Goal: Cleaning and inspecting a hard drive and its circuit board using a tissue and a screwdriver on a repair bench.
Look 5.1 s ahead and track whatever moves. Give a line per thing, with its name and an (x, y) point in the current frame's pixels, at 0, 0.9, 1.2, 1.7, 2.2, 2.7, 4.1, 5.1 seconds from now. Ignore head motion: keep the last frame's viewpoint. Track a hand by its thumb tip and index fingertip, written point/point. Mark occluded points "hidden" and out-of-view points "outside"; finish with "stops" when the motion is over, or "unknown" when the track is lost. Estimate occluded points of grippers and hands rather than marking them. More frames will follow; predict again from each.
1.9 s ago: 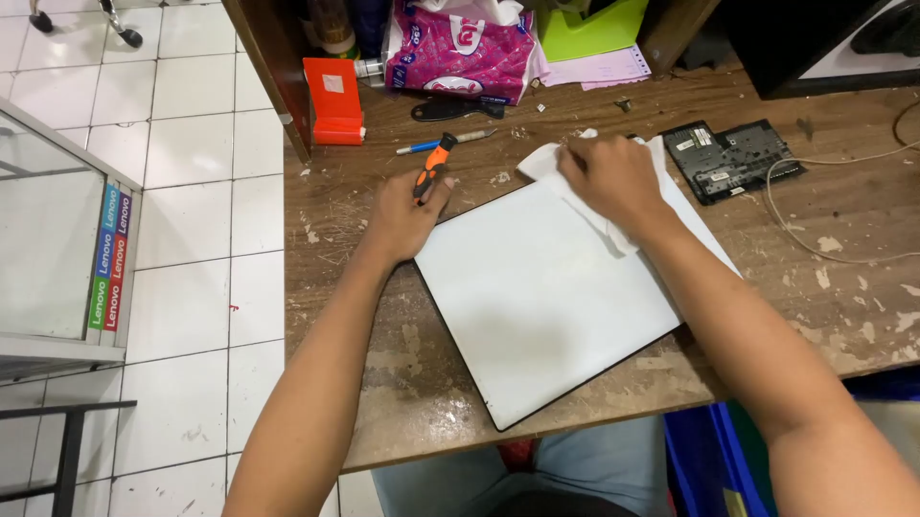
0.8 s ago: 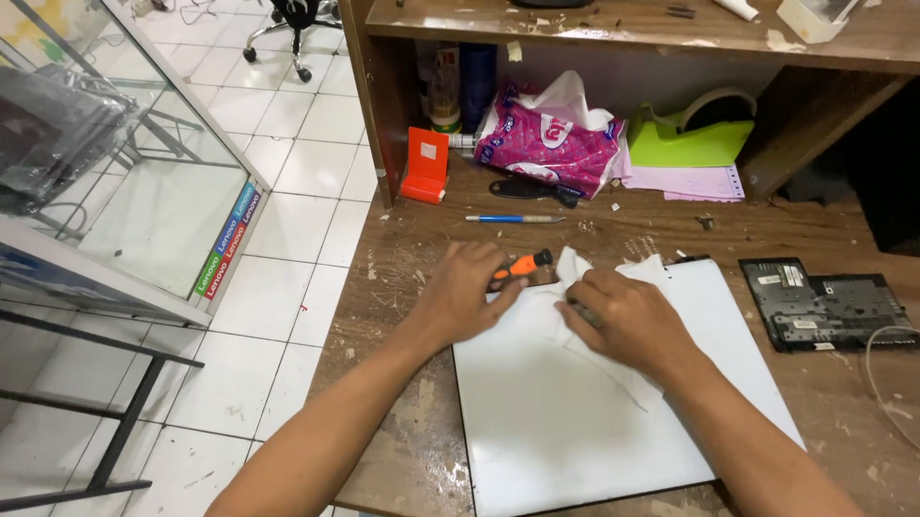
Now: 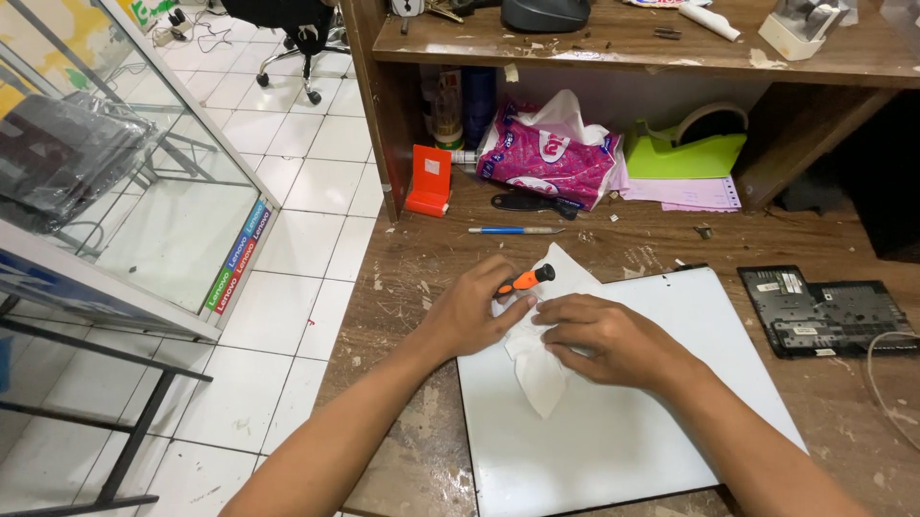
white tissue: (543, 345) (537, 350) (536, 347) (549, 364) (549, 364) (549, 364) (568, 332) (576, 362)
orange and black screwdriver: (520, 283) (519, 284) (506, 270) (527, 288) (588, 310) (577, 318) (657, 276) (648, 288)
left hand: (531, 300)/(503, 304) (527, 295)/(517, 292) (497, 287)/(506, 285) (531, 292)/(548, 282) (548, 313)/(551, 318) (537, 312)/(531, 312) (552, 350)/(567, 317) (568, 387)/(588, 351)
right hand: (551, 348)/(544, 345) (548, 351)/(542, 347) (556, 321)/(555, 317) (560, 324)/(552, 303) (595, 330)/(594, 308) (566, 319)/(578, 309) (696, 233)/(665, 249) (670, 243)/(648, 262)

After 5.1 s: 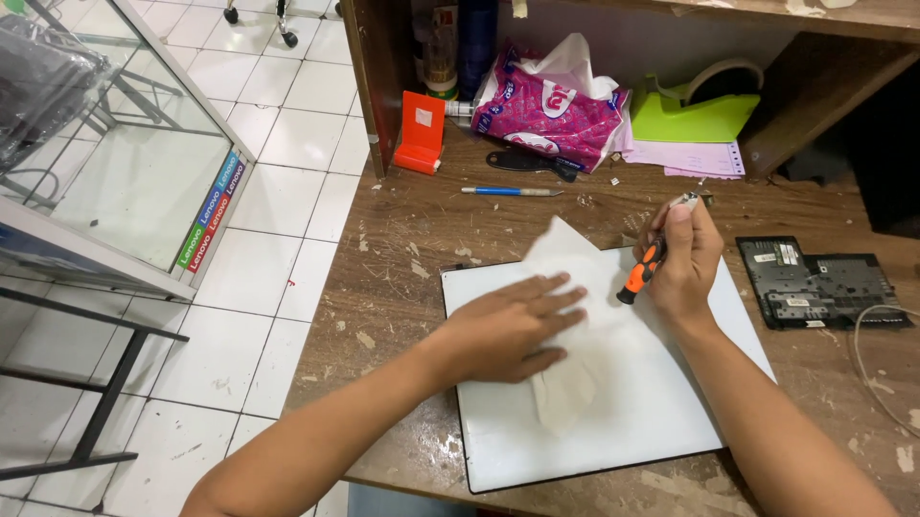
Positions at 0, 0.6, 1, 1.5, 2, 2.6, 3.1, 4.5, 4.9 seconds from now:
orange and black screwdriver: (653, 254) (641, 263) (638, 265) (636, 266) (636, 268) (634, 269) (627, 274) (624, 273) (611, 276)
left hand: (566, 355)/(587, 318) (563, 342)/(580, 310) (563, 341)/(577, 310) (563, 348)/(575, 335) (557, 328)/(568, 314) (547, 328)/(570, 306) (551, 331)/(573, 307) (557, 338)/(565, 328) (552, 321)/(567, 311)
right hand: (682, 206)/(654, 227) (661, 214)/(642, 238) (654, 215)/(637, 240) (651, 216)/(635, 241) (650, 216)/(634, 242) (648, 218)/(632, 244) (632, 224)/(626, 254) (630, 224)/(619, 252) (594, 227)/(595, 234)

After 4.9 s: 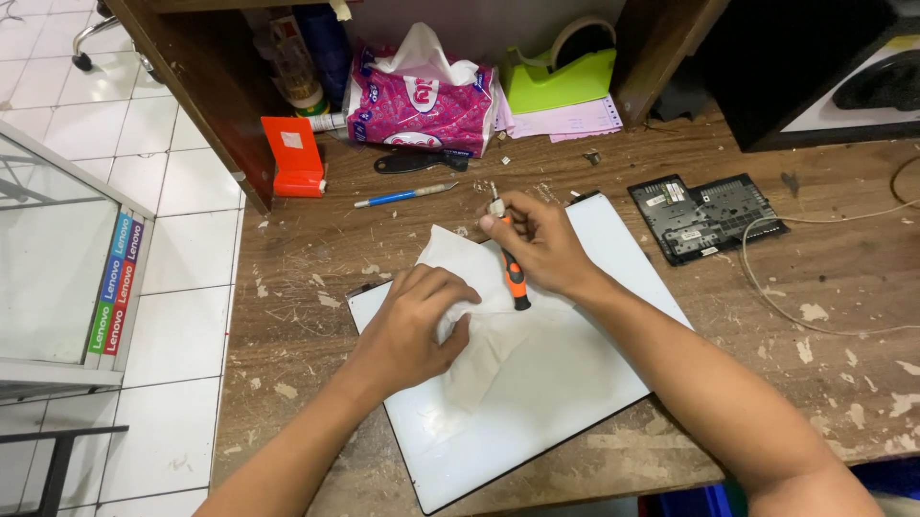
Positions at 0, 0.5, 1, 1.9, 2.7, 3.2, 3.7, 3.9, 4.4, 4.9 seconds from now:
white tissue: (482, 316) (500, 354) (496, 329) (405, 231) (380, 211) (334, 239) stops
orange and black screwdriver: (510, 258) (485, 292) (473, 288) (368, 233) (345, 205) (388, 229) (398, 249) (398, 250) (400, 244) (403, 243)
clear plastic container of drive parts: hidden outside outside (802, 6) (495, 357) (491, 379) stops
shiny hard drive platter: hidden hidden hidden (831, 26) (520, 347) (512, 350) (512, 350) (518, 355) (515, 352) (527, 357)
left hand: (464, 319)/(476, 305) (485, 368)/(506, 307) (476, 354)/(490, 296) (378, 254)/(382, 229) (369, 247)/(357, 208) (409, 269)/(405, 240) (396, 259)/(422, 263) (407, 260)/(422, 263) (414, 263)/(418, 256) (422, 269)/(413, 257)
right hand: (481, 215)/(485, 221) (460, 257)/(463, 205) outside (797, 82)/(851, 67) (552, 421)/(551, 379) (547, 394)/(496, 336) (535, 385)/(491, 330) (541, 391)/(497, 342) (541, 389)/(485, 331) (544, 393)/(505, 342)

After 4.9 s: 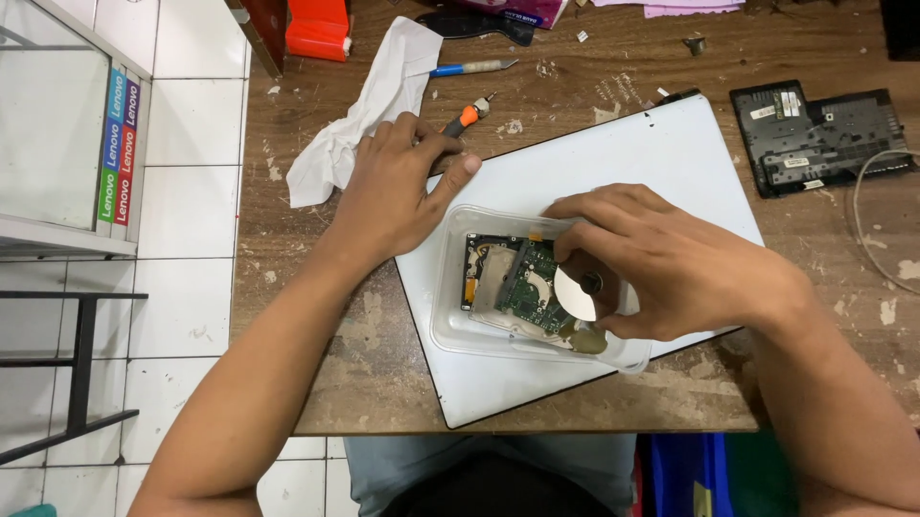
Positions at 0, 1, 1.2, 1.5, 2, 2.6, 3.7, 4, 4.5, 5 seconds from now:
shiny hard drive platter: (589, 284) (623, 160) (609, 170) (586, 184) (564, 202) (620, 179) stops
open black hard drive body: (486, 273) (486, 273) (486, 273) (486, 273) (486, 273) (486, 273) (464, 306) (465, 305) (470, 312) (485, 322)
left hand: (475, 165)/(459, 150) (504, 198)/(514, 223) (505, 189)/(512, 204) (506, 187)/(512, 160) (519, 201)/(524, 175) (515, 199)/(515, 188) (508, 190)/(503, 191) (507, 191)/(505, 192) (509, 192)/(506, 195) (513, 196)/(511, 196)
right hand: (598, 324)/(564, 265) (598, 212)/(623, 114) (583, 218)/(611, 122) (567, 220)/(595, 140) (556, 238)/(558, 171) (616, 220)/(606, 134) (492, 342)/(478, 290) (456, 340)/(499, 312) (459, 336)/(493, 296) (469, 350)/(481, 282)

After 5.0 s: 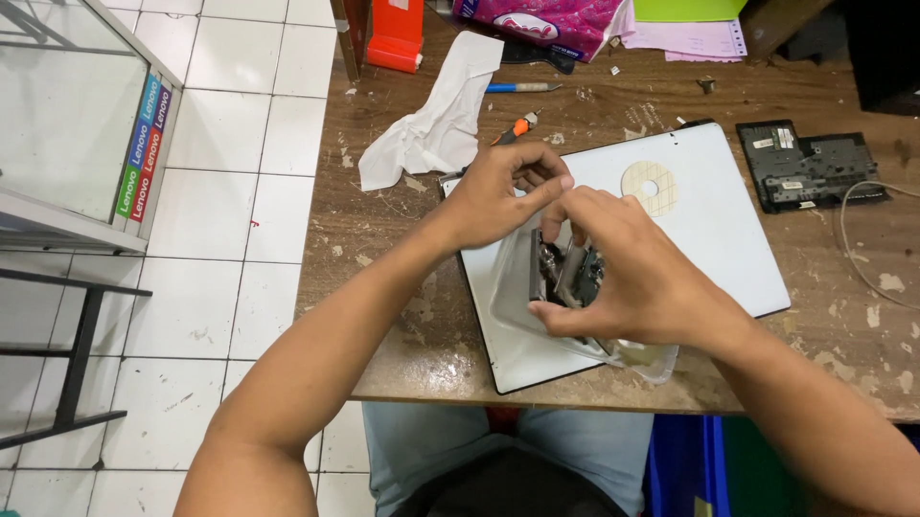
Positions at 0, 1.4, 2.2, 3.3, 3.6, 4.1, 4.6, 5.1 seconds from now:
open black hard drive body: (561, 276) (585, 175) (588, 181) stops
left hand: (572, 185)/(567, 187) (562, 154)/(591, 151) (578, 191)/(578, 173) (577, 167)/(582, 157) (577, 192)/(575, 159) (577, 171)/(586, 164) (563, 152)/(585, 175) (537, 129)/(562, 175)
right hand: (534, 310)/(551, 248) (551, 220)/(565, 131) (609, 227)/(616, 172) (606, 235)/(611, 183) (608, 229)/(619, 185) (611, 228)/(616, 185) (606, 232)/(604, 173) (609, 218)/(612, 182)

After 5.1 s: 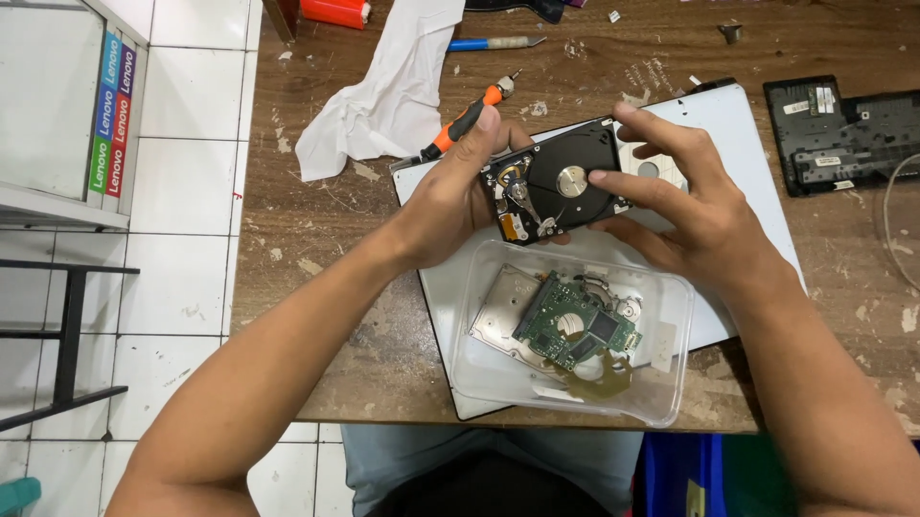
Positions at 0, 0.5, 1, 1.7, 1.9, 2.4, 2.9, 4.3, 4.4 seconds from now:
open black hard drive body: (556, 182) (551, 187) (552, 185) (569, 164) (571, 165) (584, 162) (587, 164) (595, 176) (594, 177)
left hand: (493, 113)/(531, 170) (503, 124)/(534, 172) (508, 126)/(544, 155) (521, 151)/(570, 127) (530, 140)/(579, 133) (567, 80)/(626, 105) (565, 82)/(640, 120) (590, 103)/(648, 142) (590, 103)/(649, 143)
right hand: (594, 219)/(595, 177) (592, 224)/(586, 185) (587, 219)/(582, 181) (568, 227)/(573, 193) (580, 198)/(580, 196) (602, 184)/(600, 183) (588, 199)/(593, 187) (595, 206)/(598, 200) (593, 207)/(596, 201)

